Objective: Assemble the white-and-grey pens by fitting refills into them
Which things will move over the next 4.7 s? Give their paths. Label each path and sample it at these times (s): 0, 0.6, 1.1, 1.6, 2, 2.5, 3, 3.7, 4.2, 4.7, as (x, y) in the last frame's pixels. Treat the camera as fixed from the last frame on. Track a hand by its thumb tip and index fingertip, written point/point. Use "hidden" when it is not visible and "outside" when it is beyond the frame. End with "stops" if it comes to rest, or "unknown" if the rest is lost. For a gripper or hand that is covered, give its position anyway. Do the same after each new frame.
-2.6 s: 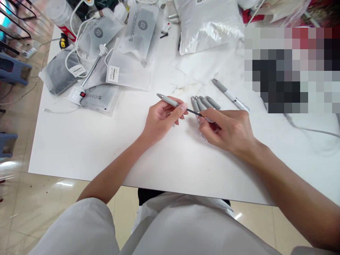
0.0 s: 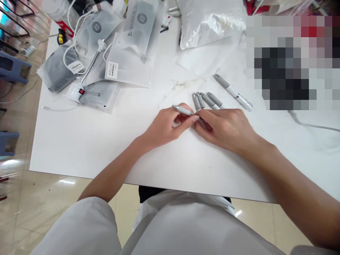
white-and-grey pen: (190, 113) (190, 116) (187, 110) (178, 99) (184, 103) (188, 109) stops
left hand: (199, 120)/(194, 121) (202, 123)/(198, 122) (199, 115)/(197, 118) (183, 95)/(181, 105) (189, 100)/(185, 109) (197, 109)/(196, 113) (196, 109)/(195, 115) (197, 111)/(194, 116) (196, 111)/(195, 116) (199, 113)/(196, 117)
right hand: (197, 120)/(203, 125) (195, 121)/(198, 122) (202, 120)/(193, 104) (204, 112)/(200, 106) (199, 116)/(198, 108) (196, 117)/(197, 111) (198, 118)/(194, 110) stops

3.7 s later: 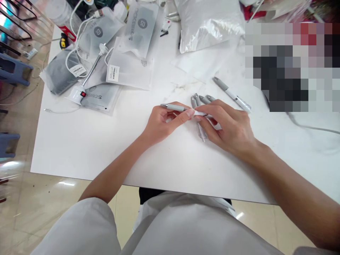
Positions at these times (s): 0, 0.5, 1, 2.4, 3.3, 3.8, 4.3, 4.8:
white-and-grey pen: (188, 111) (188, 111) (188, 111) (191, 117) stops
left hand: (197, 114)/(194, 119) (196, 114)/(194, 119) (199, 116)/(196, 119) (202, 125)/(196, 126) (198, 115)/(192, 119) (199, 117)/(190, 120) stops
right hand: (199, 117)/(193, 112) (199, 117)/(195, 112) (198, 118)/(195, 112) (196, 123)/(194, 121) (195, 121)/(197, 112) (196, 119)/(193, 116) stops

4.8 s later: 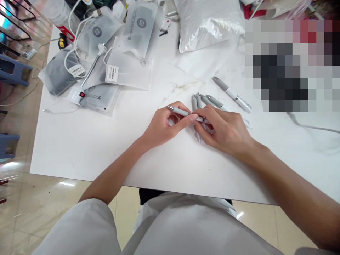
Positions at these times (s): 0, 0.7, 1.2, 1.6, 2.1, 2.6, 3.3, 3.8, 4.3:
left hand: (200, 119)/(192, 121) (203, 129)/(192, 128) (201, 117)/(194, 122) (202, 118)/(193, 122) (199, 115)/(192, 118) (200, 117)/(194, 114) stops
right hand: (196, 120)/(194, 118) (195, 125)/(197, 125) (195, 123)/(195, 114) (196, 122)/(197, 116) (197, 120)/(199, 113) (198, 120)/(201, 113) (198, 118)/(197, 112) stops

